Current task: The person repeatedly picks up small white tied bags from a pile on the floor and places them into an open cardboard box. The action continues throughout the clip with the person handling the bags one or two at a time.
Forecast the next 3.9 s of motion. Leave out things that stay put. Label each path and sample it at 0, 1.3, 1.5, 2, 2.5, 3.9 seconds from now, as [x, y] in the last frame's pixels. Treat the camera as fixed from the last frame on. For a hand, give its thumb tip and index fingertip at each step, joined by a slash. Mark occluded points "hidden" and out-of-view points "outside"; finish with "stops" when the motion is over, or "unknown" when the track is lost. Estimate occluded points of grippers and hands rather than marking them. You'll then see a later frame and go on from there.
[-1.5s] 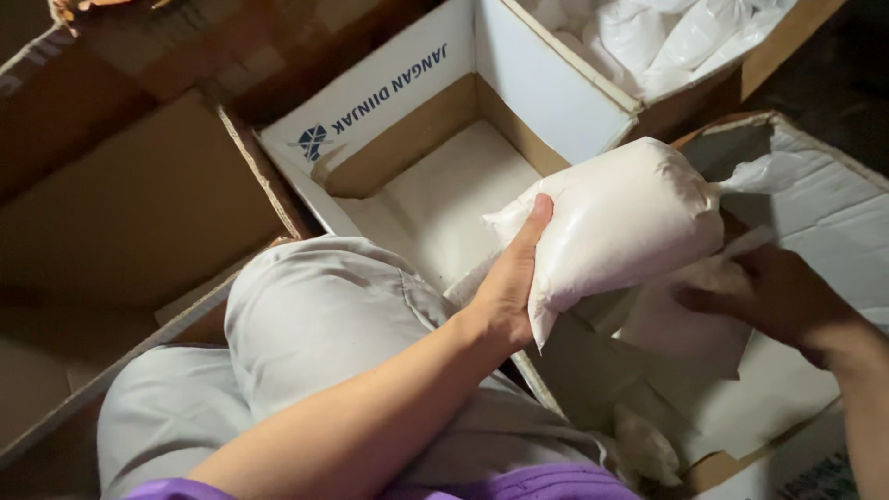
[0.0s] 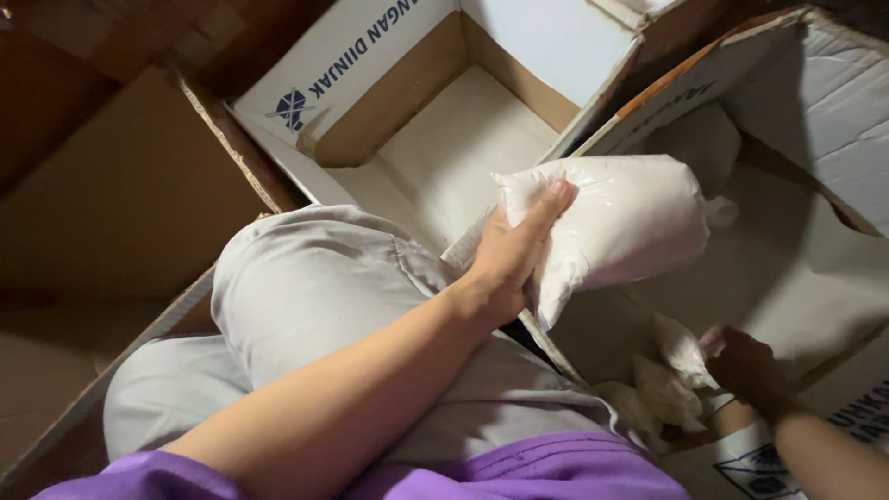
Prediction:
plump white tied bag: [615, 222] [611, 229] [614, 229] [624, 227] [623, 239] [523, 255]
left hand: [560, 187]/[573, 187] [559, 189]/[572, 194] [561, 191]/[573, 196] [562, 188]/[580, 190] [582, 206]/[588, 200] [481, 190]/[481, 202]
right hand: [709, 357]/[712, 345] [690, 389]/[721, 342] [691, 396]/[723, 344] [693, 256]/[651, 218] [718, 224]/[662, 182] [504, 261]/[526, 241]

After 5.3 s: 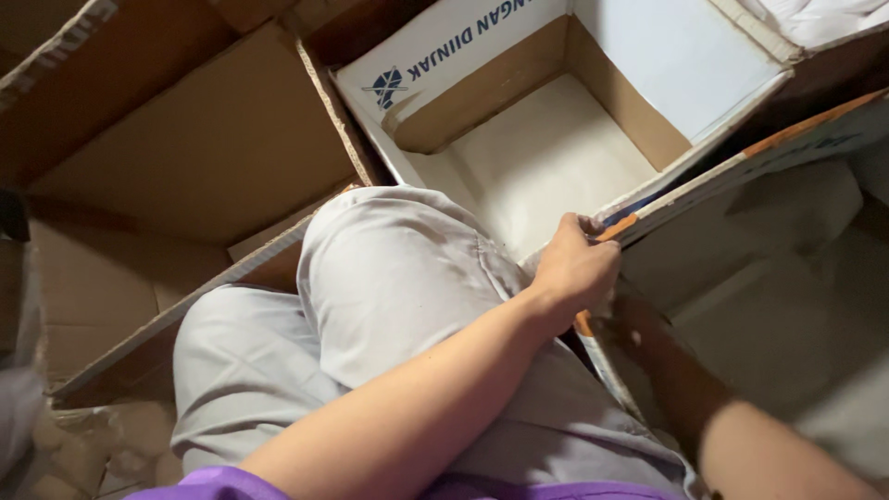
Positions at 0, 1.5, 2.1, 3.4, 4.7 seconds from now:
left hand: [606, 248]/[592, 228] [616, 234]/[590, 222] [616, 235]/[592, 228] [629, 354]/[628, 324] [548, 309]/[556, 273]
right hand: [598, 316]/[622, 292] [623, 308]/[652, 275] [593, 283]/[624, 248] [626, 313]/[632, 313] [637, 275]/[637, 258]

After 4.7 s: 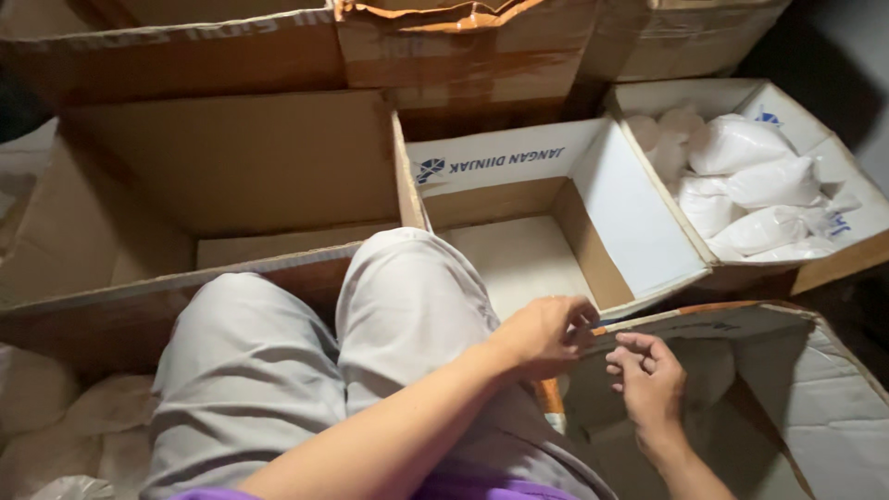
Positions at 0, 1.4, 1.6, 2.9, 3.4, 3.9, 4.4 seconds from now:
left hand: [583, 340]/[590, 321] [205, 367]/[214, 355] [201, 363]/[210, 354] outside outside outside outside
right hand: [619, 350]/[620, 339] [293, 328]/[287, 318] [293, 329]/[288, 318] [52, 498]/[46, 494] [101, 490]/[94, 480] stops

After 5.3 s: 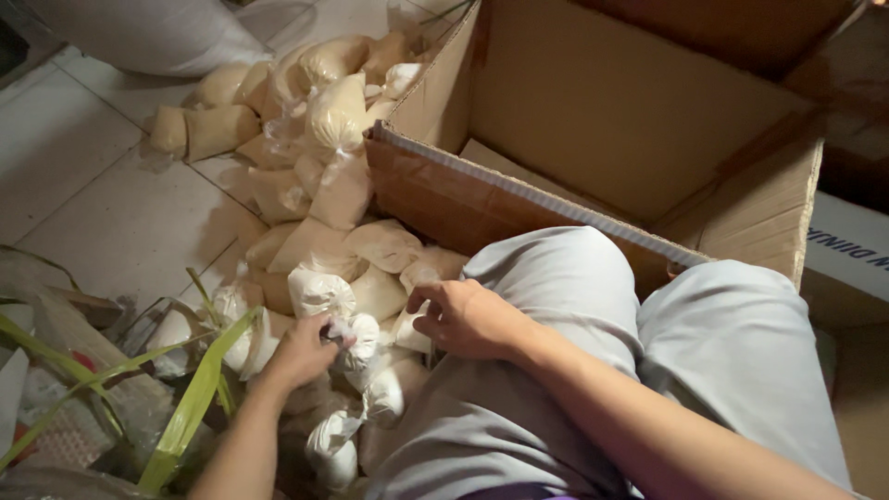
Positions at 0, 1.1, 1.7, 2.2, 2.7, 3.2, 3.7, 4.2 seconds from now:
small white tied bag: [357, 342] [435, 271] [447, 259] [451, 260] [452, 261] [454, 259] [440, 271] [447, 271]
small white tied bag: [320, 292] [320, 292] [320, 292] [320, 292] [326, 315] [321, 310] [337, 266] [354, 257]
left hand: [350, 338]/[337, 328] [348, 204]/[350, 222] [345, 309]/[320, 281] [328, 325]/[337, 292] [318, 312]/[345, 290] [309, 308]/[305, 286] [302, 243]/[291, 244] [331, 206]/[338, 214]
right hand: [420, 324]/[414, 308] [428, 285]/[414, 249] [439, 256]/[426, 242] [442, 249]/[428, 249] [442, 253]/[428, 248] [445, 249]/[430, 242] [432, 265]/[419, 249] [460, 247]/[431, 250]

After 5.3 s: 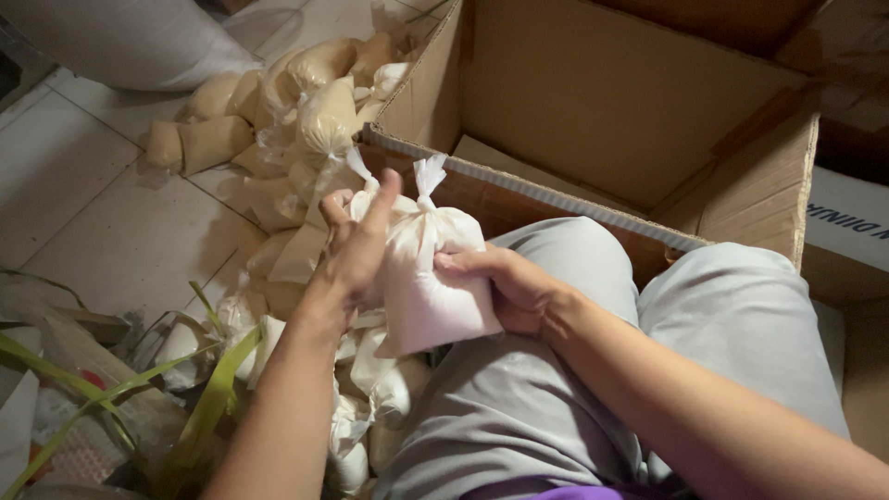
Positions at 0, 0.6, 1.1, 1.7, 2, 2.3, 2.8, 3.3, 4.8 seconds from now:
small white tied bag: [436, 281] [466, 279] [614, 310] outside outside outside outside outside outside
small white tied bag: [375, 236] [392, 233] [495, 228] [714, 277] outside outside outside outside outside
left hand: [396, 186]/[347, 194] [425, 203]/[391, 192] [534, 215]/[488, 190] [776, 279]/[696, 233] outside/[875, 299] outside outside outside outside
right hand: [446, 260]/[413, 262] [477, 254]/[439, 256] [611, 271]/[564, 252] [839, 384]/[763, 333] outside/[885, 399] outside outside outside outside

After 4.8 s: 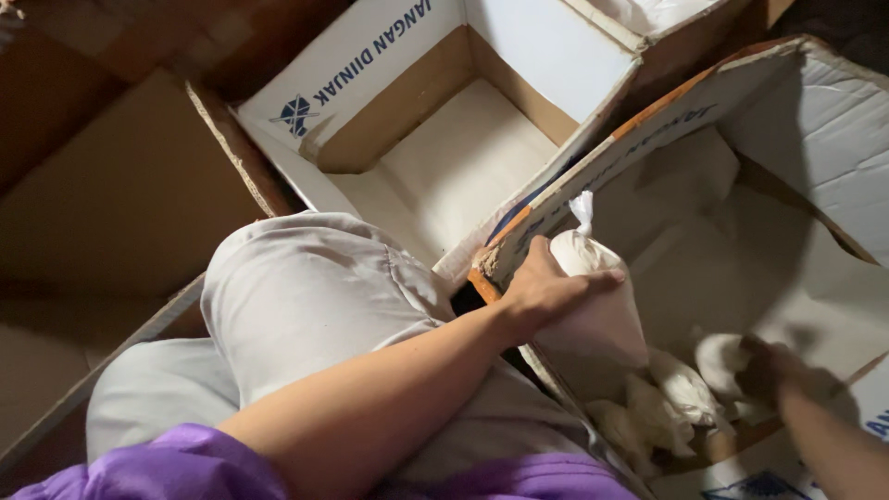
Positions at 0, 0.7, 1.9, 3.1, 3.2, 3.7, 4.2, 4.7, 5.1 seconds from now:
small white tied bag: [593, 301] [599, 301] [629, 315] [768, 317] [769, 329] [753, 346] [748, 344] [734, 344] [727, 375]
left hand: [618, 277]/[552, 257] [620, 282]/[556, 263] [645, 340]/[596, 265] [625, 334]/[585, 268] [622, 332]/[586, 269] [618, 333]/[584, 271] [611, 333]/[578, 269] [602, 310]/[572, 258] [512, 266]/[493, 233]
right hand: [743, 366]/[737, 348] [729, 373]/[729, 354] [643, 314]/[610, 270] [774, 317]/[785, 294] [781, 330]/[787, 305] [776, 360]/[759, 311] [753, 375]/[750, 313] [744, 361]/[730, 329] [677, 331]/[676, 303]

